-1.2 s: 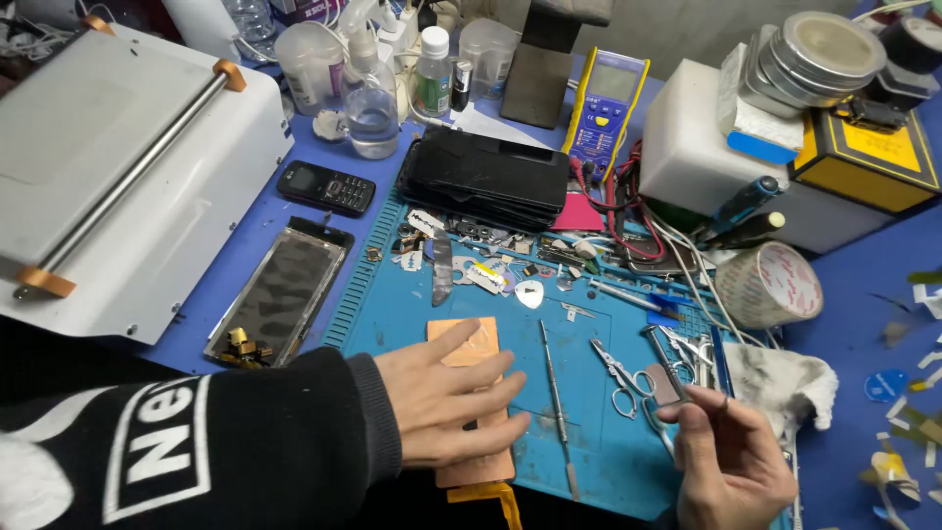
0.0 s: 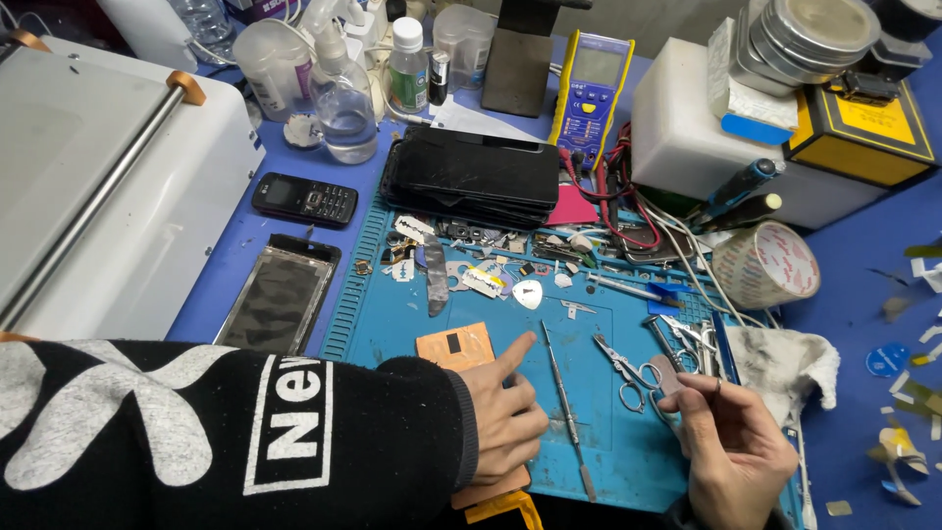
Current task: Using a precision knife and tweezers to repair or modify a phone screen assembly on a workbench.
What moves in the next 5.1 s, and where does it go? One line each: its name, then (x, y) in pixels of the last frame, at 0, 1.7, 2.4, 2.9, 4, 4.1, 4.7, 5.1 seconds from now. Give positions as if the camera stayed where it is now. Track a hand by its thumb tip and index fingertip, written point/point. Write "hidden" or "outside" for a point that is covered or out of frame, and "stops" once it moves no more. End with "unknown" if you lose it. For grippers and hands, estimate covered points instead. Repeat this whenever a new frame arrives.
black curved tweezers: hidden (679, 468) (779, 461) (697, 434) hidden hidden (708, 454) (708, 454)
left hand: (527, 453)/(506, 433) (470, 480)/(434, 362) (471, 481)/(439, 354) (528, 490)/(524, 446) (513, 465)/(527, 432) (512, 465)/(528, 432) (504, 493)/(499, 495) (473, 447)/(472, 418)
right hand: (686, 396)/(689, 379) (626, 476)/(647, 443) (751, 461)/(744, 430) (704, 453)/(704, 426) (563, 410)/(552, 385) (571, 407)/(562, 380) outside unknown

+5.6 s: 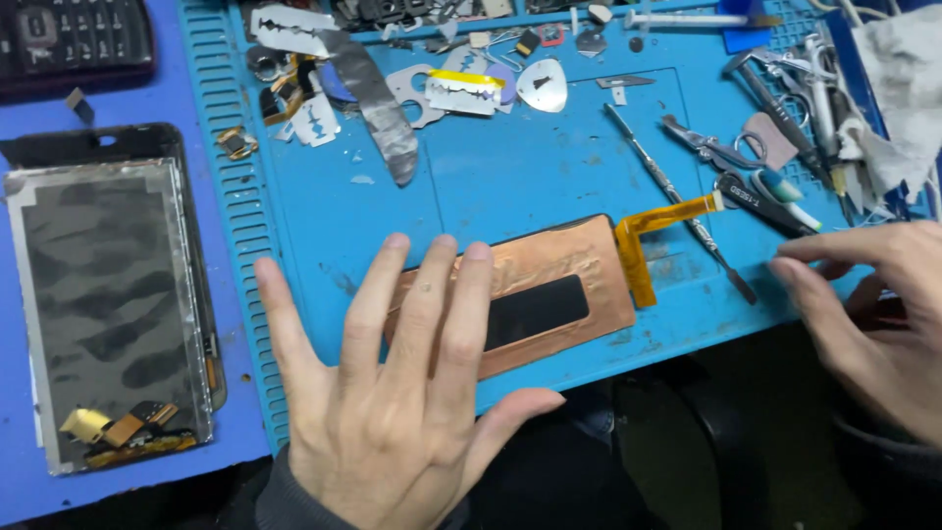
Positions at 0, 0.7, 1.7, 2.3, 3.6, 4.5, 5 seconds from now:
slim metal precision knife: (679, 202) (679, 202) (679, 202) (831, 208) (633, 272) hidden hidden
left hand: (564, 393)/(478, 256) (533, 355)/(508, 259) (691, 425)/(643, 274) (687, 414)/(647, 273) (707, 409)/(638, 319) (624, 334)/(616, 309) (627, 334)/(629, 305)
right hand: (782, 275)/(795, 247) (641, 311)/(629, 276) (731, 315)/(736, 295) (814, 263)/(823, 236) (635, 324)/(602, 296) unknown

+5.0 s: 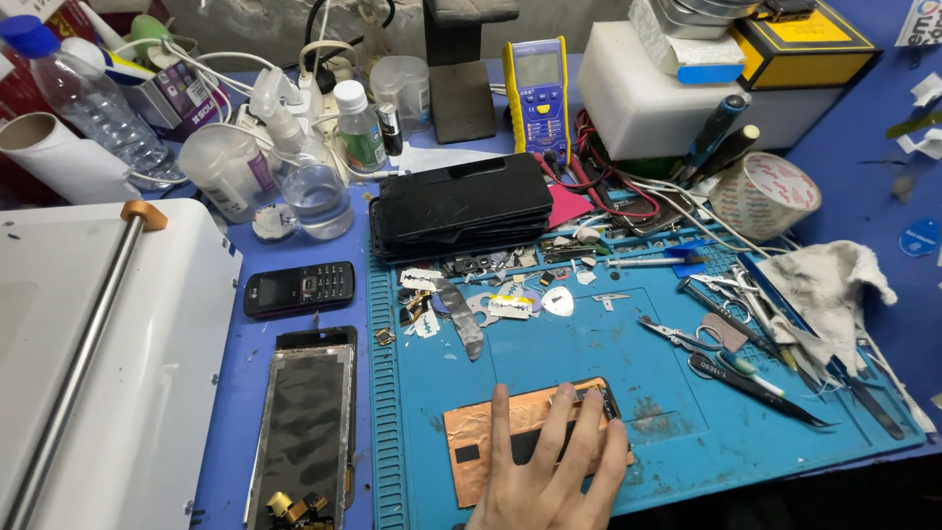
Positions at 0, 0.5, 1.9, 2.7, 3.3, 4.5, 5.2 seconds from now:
slim metal precision knife: hidden (891, 461) (748, 406) (754, 402) (747, 402) stops
left hand: (623, 455)/(616, 429) (619, 453)/(620, 422) (617, 451)/(612, 417) (600, 443)/(615, 417) (606, 441)/(614, 417) (621, 448)/(612, 420) (618, 443)/(610, 421)

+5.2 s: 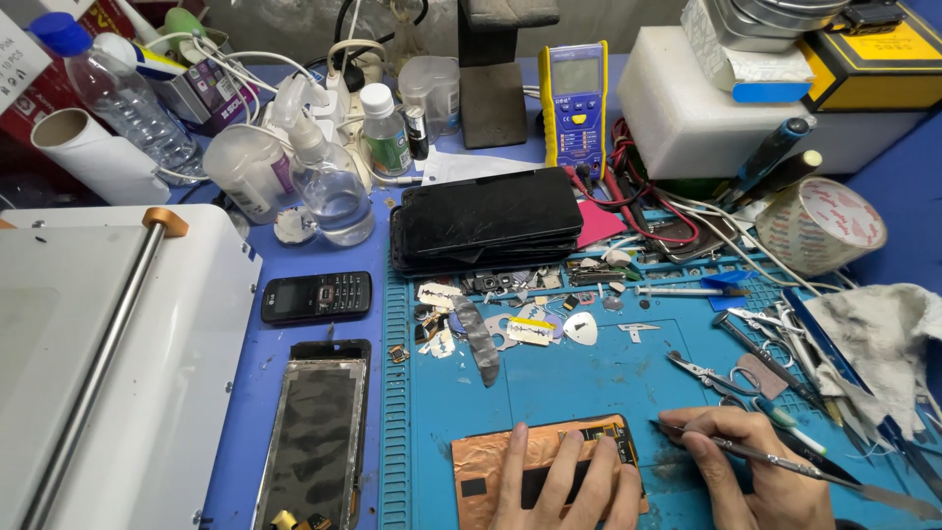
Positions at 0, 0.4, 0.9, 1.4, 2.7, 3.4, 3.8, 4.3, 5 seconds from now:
slim metal precision knife: (783, 461) (785, 462) (785, 462) (786, 465) (794, 477) outside outside stops
left hand: (636, 487)/(628, 463) (625, 486)/(630, 462) (628, 487)/(630, 463) (639, 494)/(631, 466) (624, 500)/(632, 473) outside/(633, 471) outside/(639, 471) outside/(638, 465) outside/(637, 464)
right hand: (689, 443)/(698, 433) (691, 443)/(697, 432) (691, 444)/(696, 432) (691, 444)/(698, 433) (688, 451)/(699, 437) (695, 503)/(721, 493) (705, 496)/(724, 506) (707, 518)/(732, 500) (708, 513)/(738, 500)

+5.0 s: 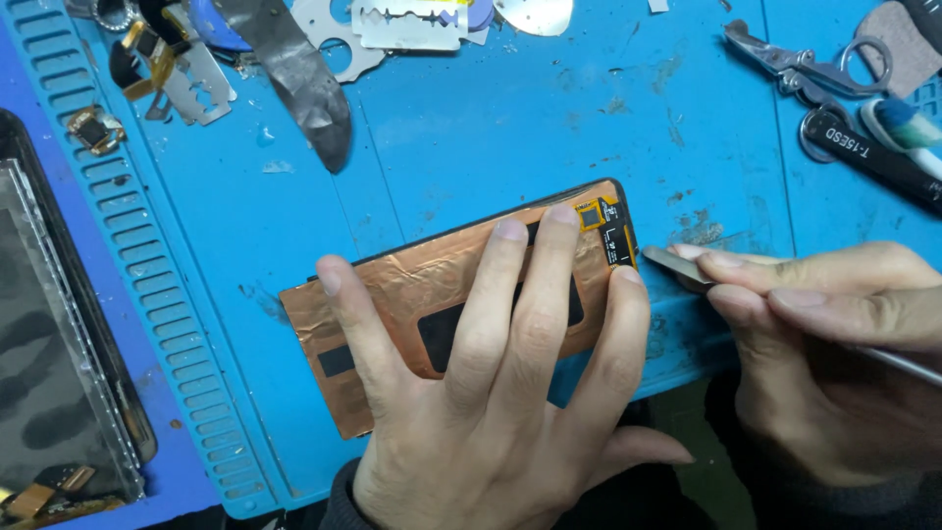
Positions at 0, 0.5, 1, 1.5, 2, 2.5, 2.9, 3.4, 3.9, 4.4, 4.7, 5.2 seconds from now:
slim metal precision knife: (874, 355) (867, 378) (866, 392) (837, 417) (777, 425) (801, 440) (818, 439) (818, 417) (823, 431) (812, 436) (814, 425) (731, 455)
left hand: (696, 425)/(635, 263) (693, 422)/(634, 260) (696, 423)/(637, 258) (698, 414)/(634, 262) (668, 361)/(631, 261) (650, 357)/(634, 260) (673, 385)/(632, 262) (694, 414)/(633, 268) (689, 424)/(632, 273) (688, 424)/(629, 281) (678, 413)/(627, 276) (606, 337)/(617, 289)
right hand: (724, 299)/(795, 288) (727, 318)/(725, 302) (727, 322)/(779, 306) (745, 333)/(729, 424) (729, 363)/(679, 328) (728, 357)/(686, 337) (719, 346)/(703, 311) (726, 340)/(697, 364) (731, 358)/(693, 332) (703, 321)/(701, 349) (700, 315)/(697, 327) (643, 364)/(676, 344)

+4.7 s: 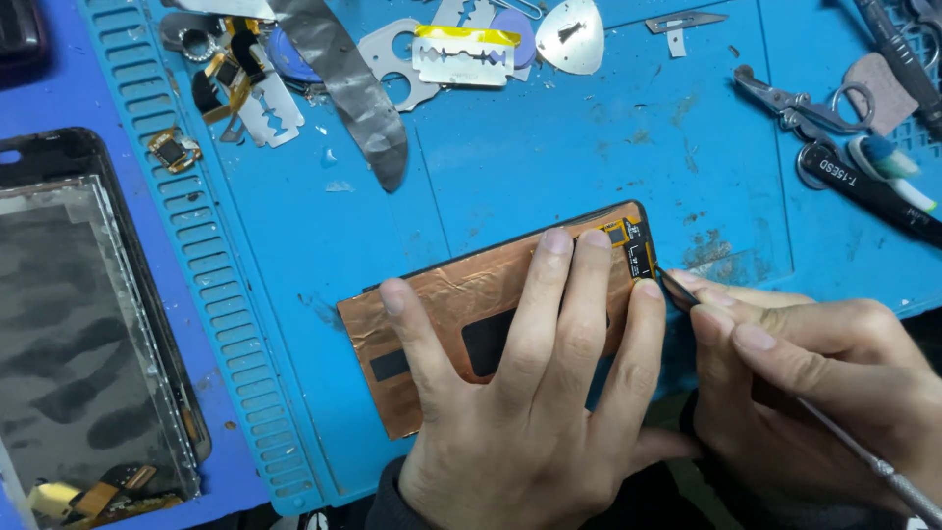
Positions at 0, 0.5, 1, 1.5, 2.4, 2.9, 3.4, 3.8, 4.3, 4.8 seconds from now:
slim metal precision knife: (829, 421) (752, 450) (851, 402) (882, 393) (625, 225) (635, 236) (769, 262) (790, 284) (792, 292) (786, 293)
left hand: (697, 412)/(649, 279) (629, 338)/(639, 292) (696, 415)/(658, 288) (693, 409)/(674, 286) (617, 275)/(634, 276) (616, 271)/(631, 277) (619, 275)/(645, 282) (622, 289)/(655, 288) (619, 288)/(650, 289) (621, 298)/(645, 296)
right hand: (715, 318)/(713, 329) (663, 364)/(696, 344) (713, 302)/(782, 317) (724, 307)/(824, 330) (631, 241)/(625, 218) (656, 255)/(665, 259) (687, 240)/(696, 243) (695, 250)/(737, 233) (690, 253)/(736, 237) (687, 256)/(724, 238)

